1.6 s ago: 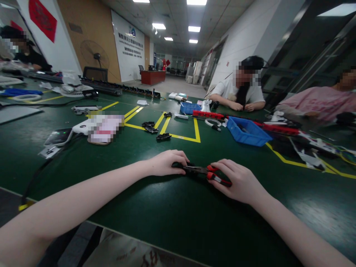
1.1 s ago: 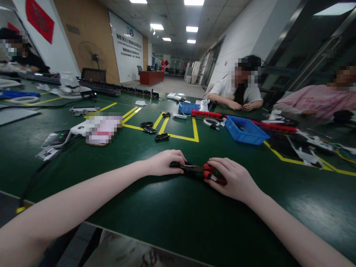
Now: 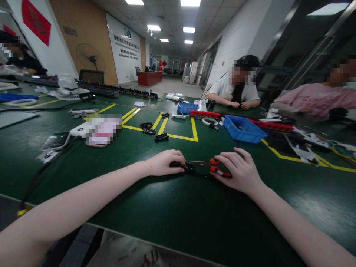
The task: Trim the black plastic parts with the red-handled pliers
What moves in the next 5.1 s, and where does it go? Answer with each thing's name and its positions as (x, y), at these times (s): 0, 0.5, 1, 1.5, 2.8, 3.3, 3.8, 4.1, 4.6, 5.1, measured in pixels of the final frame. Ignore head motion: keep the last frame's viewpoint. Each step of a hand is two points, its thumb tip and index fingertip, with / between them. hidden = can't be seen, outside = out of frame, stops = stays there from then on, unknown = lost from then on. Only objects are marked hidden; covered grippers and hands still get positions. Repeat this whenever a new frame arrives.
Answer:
red-handled pliers: (211, 165) (209, 167) (208, 170) (208, 170) (205, 170) (203, 173) (204, 172) (204, 172) (207, 169) (207, 168)
left hand: (183, 172)/(185, 169) (183, 172)/(185, 169) (182, 172)/(184, 170) (182, 173)/(184, 170) (182, 170)/(184, 170) (181, 174)/(183, 172) (184, 164)/(184, 171) (183, 168)/(186, 169) stops
right hand: (214, 169)/(215, 158) (213, 171)/(209, 157) (211, 173)/(209, 160) (212, 174)/(209, 162) (208, 176)/(205, 162) (206, 179)/(201, 165) (206, 179)/(202, 167) (207, 179)/(206, 167) (210, 176)/(208, 165) (211, 175)/(208, 163)

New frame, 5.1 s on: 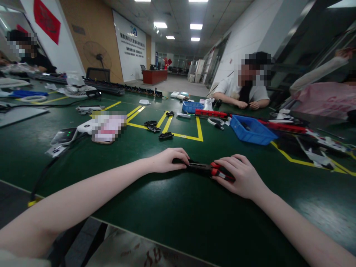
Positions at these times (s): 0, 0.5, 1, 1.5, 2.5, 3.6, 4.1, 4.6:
red-handled pliers: (212, 169) (213, 169) (213, 170) (213, 170) (220, 168) (218, 170) (219, 169) (213, 169)
right hand: (216, 176)/(214, 164) (216, 176)/(214, 162) (216, 176)/(214, 165) (216, 177)/(214, 167) (223, 174)/(221, 162) (223, 177)/(220, 164) (224, 176)/(221, 164) (218, 176)/(214, 162)

